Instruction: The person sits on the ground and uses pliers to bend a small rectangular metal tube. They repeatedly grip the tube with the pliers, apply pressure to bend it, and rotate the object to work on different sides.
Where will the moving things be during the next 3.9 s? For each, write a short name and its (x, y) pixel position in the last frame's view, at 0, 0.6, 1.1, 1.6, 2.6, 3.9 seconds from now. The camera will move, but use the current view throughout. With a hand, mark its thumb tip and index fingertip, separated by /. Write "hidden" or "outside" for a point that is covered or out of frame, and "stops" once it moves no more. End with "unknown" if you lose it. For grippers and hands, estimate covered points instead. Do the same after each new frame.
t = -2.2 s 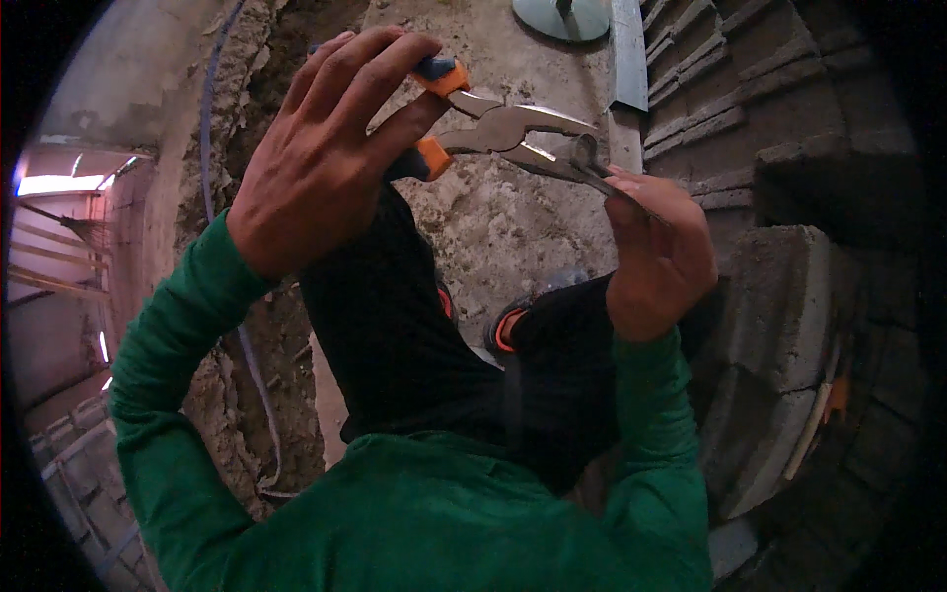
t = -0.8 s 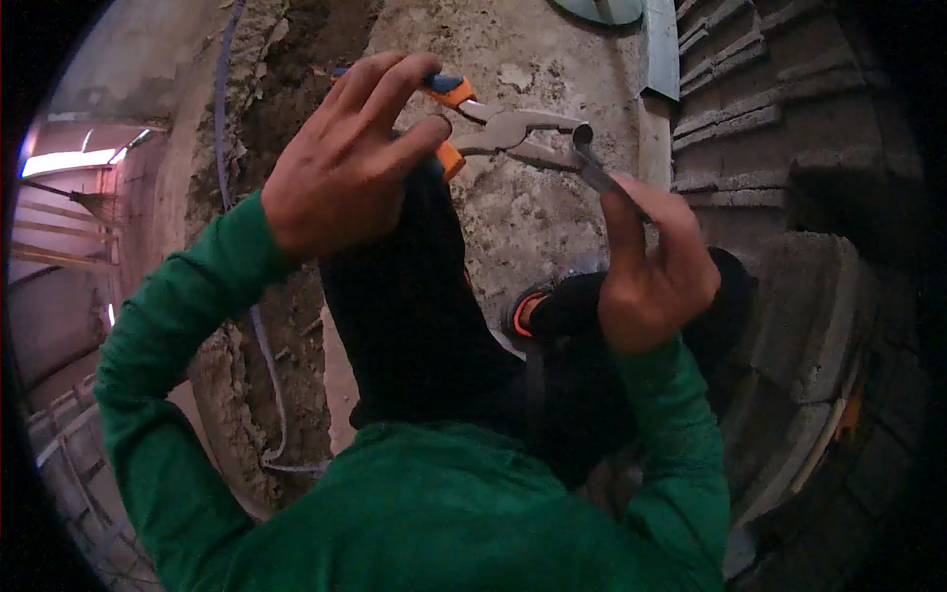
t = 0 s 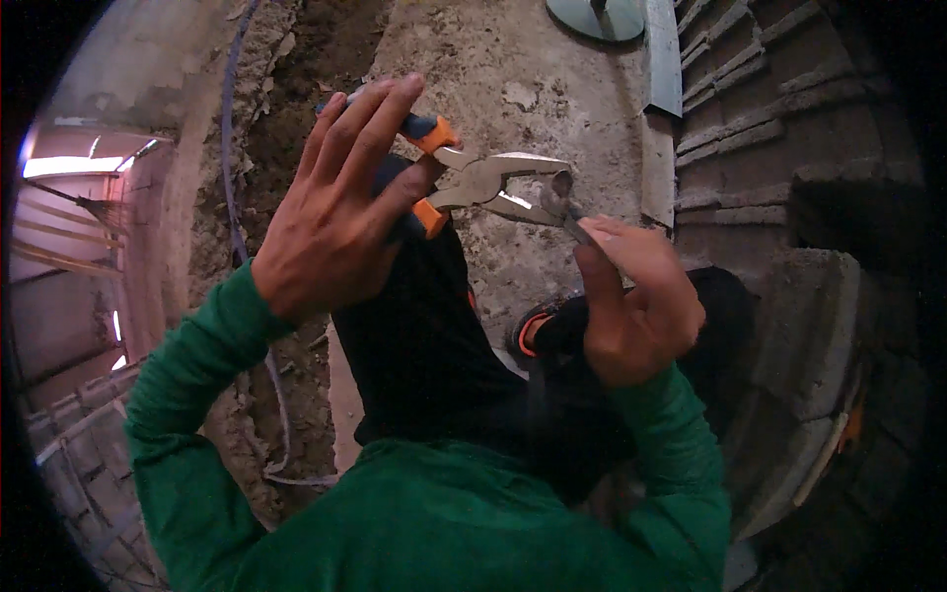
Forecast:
orange and blue handled pliers: (456, 178) (450, 181) (456, 193) (454, 203) (451, 213) (439, 204)
small sheet metal piece with rolled end: (574, 219) (571, 214) (577, 225) (566, 243) (558, 251) (549, 250)
left hand: (390, 204)/(420, 167) (375, 204)/(414, 176) (382, 233)/(427, 192) (376, 228)/(424, 198) (372, 236)/(424, 204) (390, 235)/(410, 211)
right hand: (577, 247)/(595, 236) (576, 239)/(592, 226) (585, 248)/(601, 238) (574, 268)/(589, 251) (564, 276)/(578, 264) (555, 272)/(569, 260)

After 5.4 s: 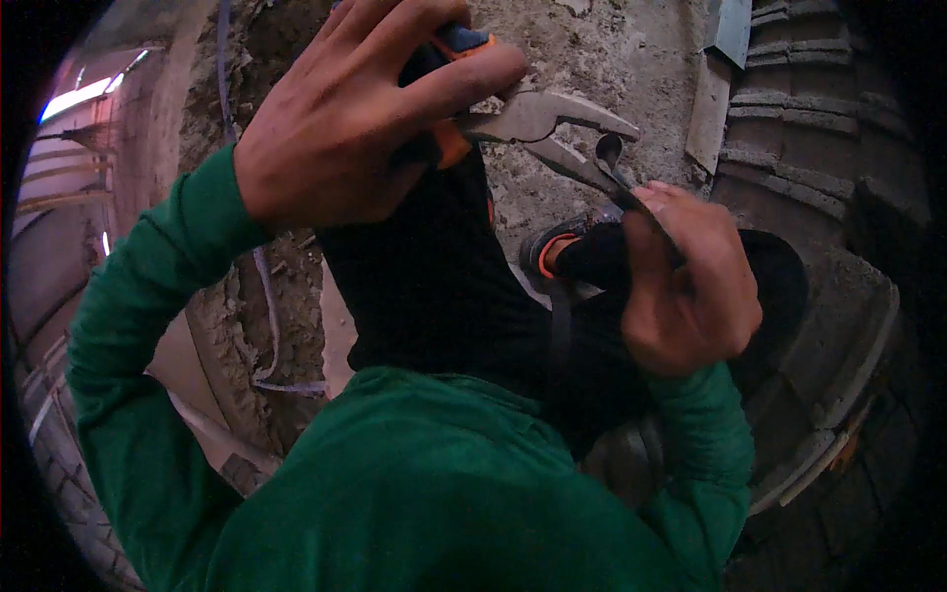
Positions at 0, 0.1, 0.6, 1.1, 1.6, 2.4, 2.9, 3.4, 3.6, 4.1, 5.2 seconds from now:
orange and blue handled pliers: (488, 108) (488, 108) (480, 100) (488, 110) (484, 108) (488, 88) (444, 28) (501, 2) (455, 1) (753, 79) (573, 121)
small sheet metal piece with rolled end: (630, 189) (632, 191) (624, 178) (607, 173) (610, 172) (627, 151) (790, 230) (804, 126) (781, 146) (719, 174) (782, 147)
left hand: (450, 112)/(499, 61) (446, 116)/(498, 66) (450, 128)/(516, 65) (411, 125)/(511, 63) (421, 119)/(496, 61) (417, 122)/(509, 49) (419, 88)/(398, 50) (462, 65)/(465, 9) (430, 59)/(425, 19) (678, 143)/(730, 90) (558, 197)/(568, 163)
right hand: (627, 212)/(653, 200) (625, 213)/(652, 202) (624, 205)/(653, 196) (611, 205)/(636, 194) (612, 197)/(637, 178) (641, 184)/(661, 179) (765, 246)/(809, 255) (811, 168)/(813, 161) (791, 172)/(792, 173) (740, 178)/(725, 185) (794, 171)/(817, 159)

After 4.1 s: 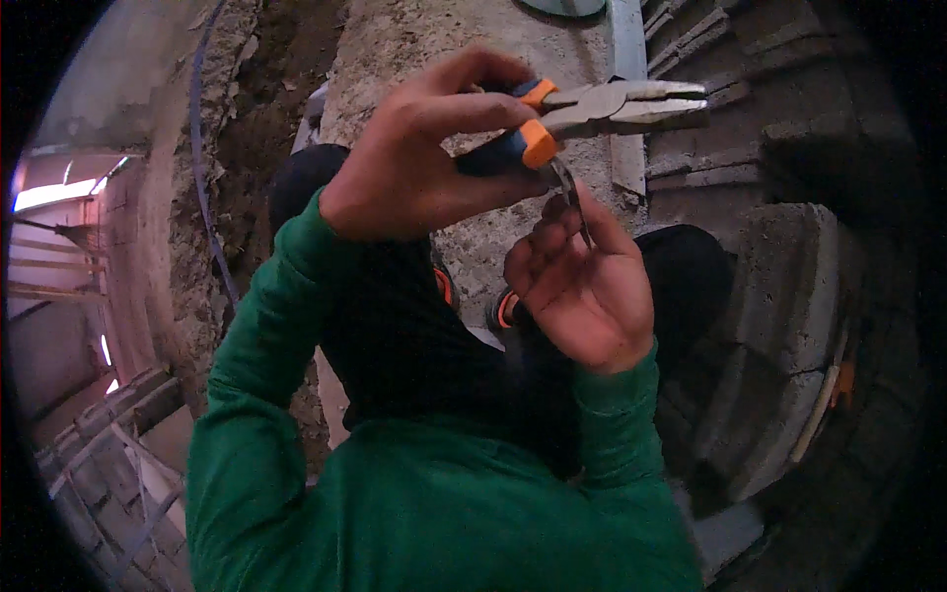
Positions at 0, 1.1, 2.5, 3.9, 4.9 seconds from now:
orange and blue handled pliers: (559, 114) (446, 200) (488, 152) (509, 215) (529, 158)
small sheet metal piece with rolled end: (571, 195) (607, 151) (583, 212) (624, 154) (645, 138)
left hand: (521, 187)/(539, 134) (434, 252)/(460, 228) (497, 251)/(504, 180) (476, 306)/(503, 249) (489, 216)/(504, 177)
right hand: (596, 191)/(572, 202) (629, 163)/(641, 143) (594, 215)/(603, 196) (650, 154)/(631, 147) (669, 156)/(649, 148)

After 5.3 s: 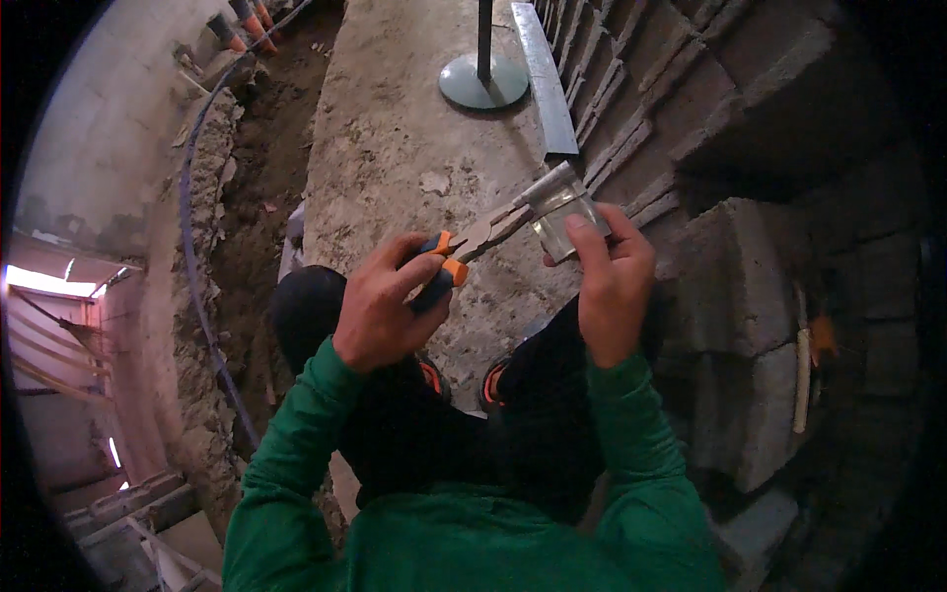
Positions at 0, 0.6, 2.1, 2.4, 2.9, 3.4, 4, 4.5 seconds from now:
orange and blue handled pliers: (465, 247) (475, 281) (297, 251) (213, 251) (290, 318) (247, 309) (317, 278) (379, 282)
small sheet metal piece with rolled end: (564, 216) (584, 238) (614, 205) (572, 207) (543, 213) (502, 265) (476, 298) (479, 308)
left hand: (443, 291)/(444, 262) (460, 325)/(473, 265) (306, 301)/(306, 302) (238, 262)/(246, 268) (329, 309)/(325, 314) (264, 352)/(276, 336) (290, 323)/(299, 285) (319, 318)/(341, 288)
right hand: (573, 214)/(564, 216) (635, 251)/(539, 167) (670, 204)/(580, 167) (612, 191)/(544, 195) (574, 194)/(525, 199) (485, 337)/(496, 207) (467, 368)/(468, 249) (472, 373)/(471, 260)

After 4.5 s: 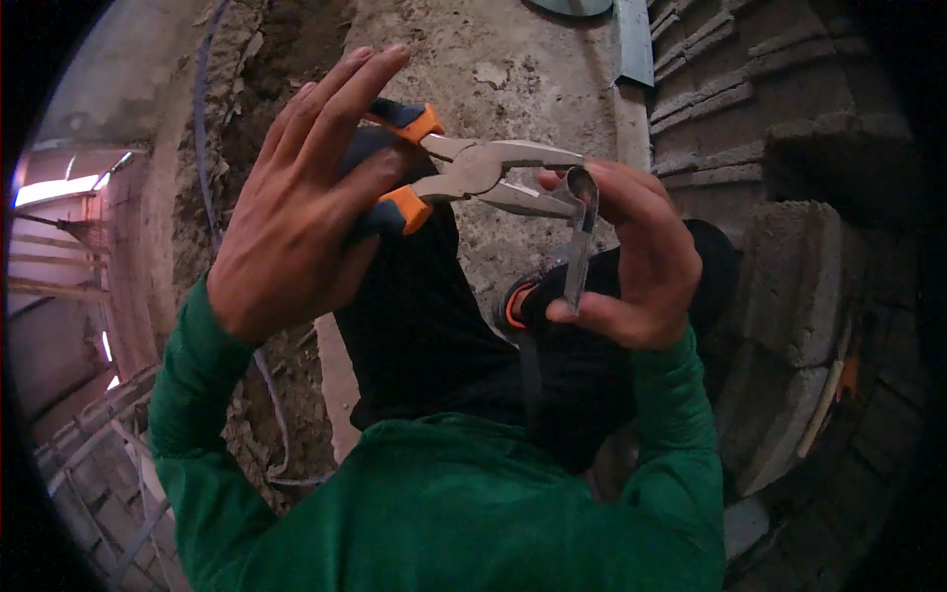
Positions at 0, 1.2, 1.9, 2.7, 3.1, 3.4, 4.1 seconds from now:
orange and blue handled pliers: (441, 167) (446, 185) (443, 193) (446, 194) (442, 192) (443, 196) (461, 187)
small sheet metal piece with rolled end: (580, 232) (567, 231) (556, 246) (552, 253) (547, 259) (547, 259) (567, 247)
left hand: (348, 204)/(387, 166) (361, 248)/(421, 197) (371, 216)/(395, 191) (382, 210)/(395, 191) (381, 206)/(394, 188) (386, 213)/(401, 188) (390, 205)/(406, 184)
right hand: (547, 312)/(587, 168) (530, 298)/(577, 179) (530, 315)/(558, 197) (520, 310)/(554, 201) (515, 309)/(550, 205) (513, 306)/(558, 207) (522, 300)/(573, 195)

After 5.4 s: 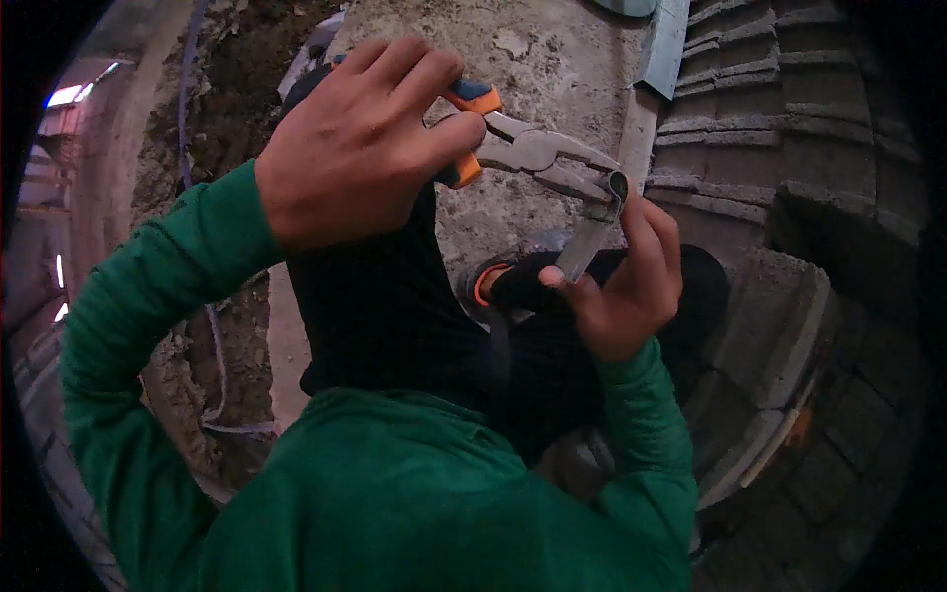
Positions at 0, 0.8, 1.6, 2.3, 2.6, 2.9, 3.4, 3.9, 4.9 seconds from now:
orange and blue handled pliers: (497, 142) (485, 157) (493, 123) (656, 169) (640, 191) (636, 142) (555, 266) (602, 315) (569, 304)
small sheet metal piece with rolled end: (595, 226) (633, 232) (650, 231) (661, 208) (664, 200) (667, 191) (708, 225) (712, 238) (697, 229)
left hand: (409, 150)/(442, 122) (390, 182)/(427, 147) (419, 162)/(435, 122) (608, 209)/(616, 173) (573, 178)/(606, 159) (607, 178)/(611, 147) (521, 340)/(551, 304) (560, 406)/(600, 346) (525, 366)/(542, 339)
right hand: (535, 269)/(621, 180) (566, 283)/(671, 180) (585, 277)/(682, 178) (616, 253)/(705, 179) (730, 205)/(614, 146) (725, 199)/(663, 162) (762, 241)/(704, 185) (778, 266)/(713, 195) (756, 227)/(728, 164)

